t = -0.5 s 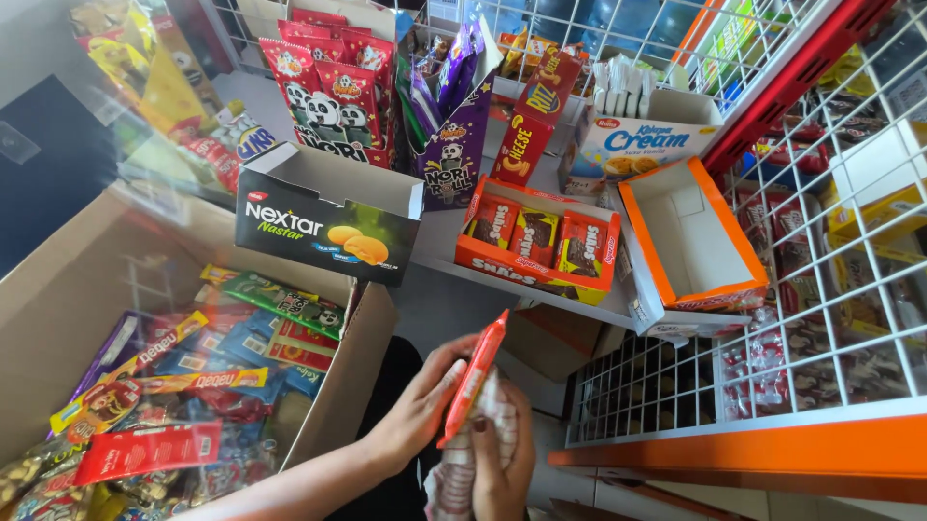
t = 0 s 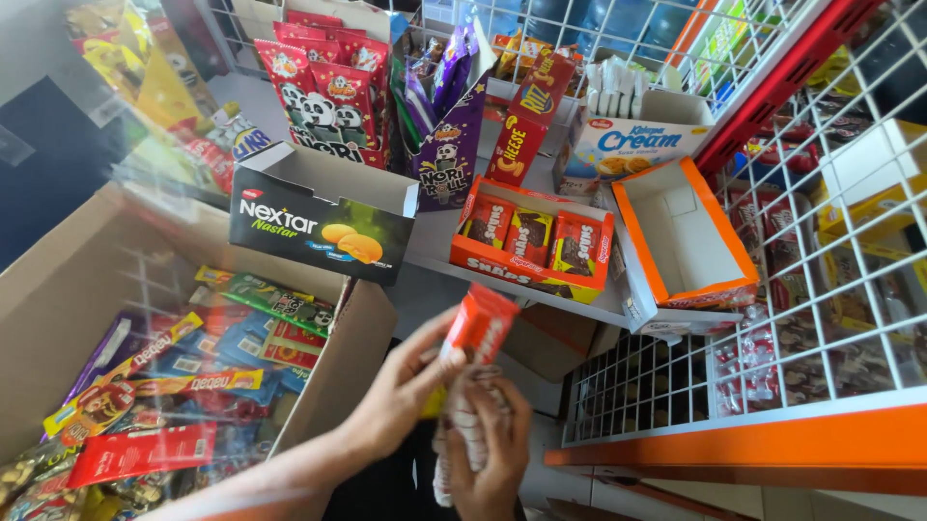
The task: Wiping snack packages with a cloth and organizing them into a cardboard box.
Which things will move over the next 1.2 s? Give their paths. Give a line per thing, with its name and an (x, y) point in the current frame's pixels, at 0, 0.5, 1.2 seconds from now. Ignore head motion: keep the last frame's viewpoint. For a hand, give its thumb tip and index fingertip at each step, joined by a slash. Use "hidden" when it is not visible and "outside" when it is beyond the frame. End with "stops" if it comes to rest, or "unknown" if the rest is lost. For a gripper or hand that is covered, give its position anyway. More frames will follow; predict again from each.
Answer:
red and yellow Snaps snack packet: (469, 343) (536, 236) (499, 232)
white checkered cloth: (465, 439) (514, 423) (514, 421)
left hand: (463, 361)/(476, 320) (540, 219)/(546, 202) (529, 261)/(527, 250)
right hand: (463, 422)/(485, 385) (513, 413)/(532, 384) (513, 412)/(532, 382)

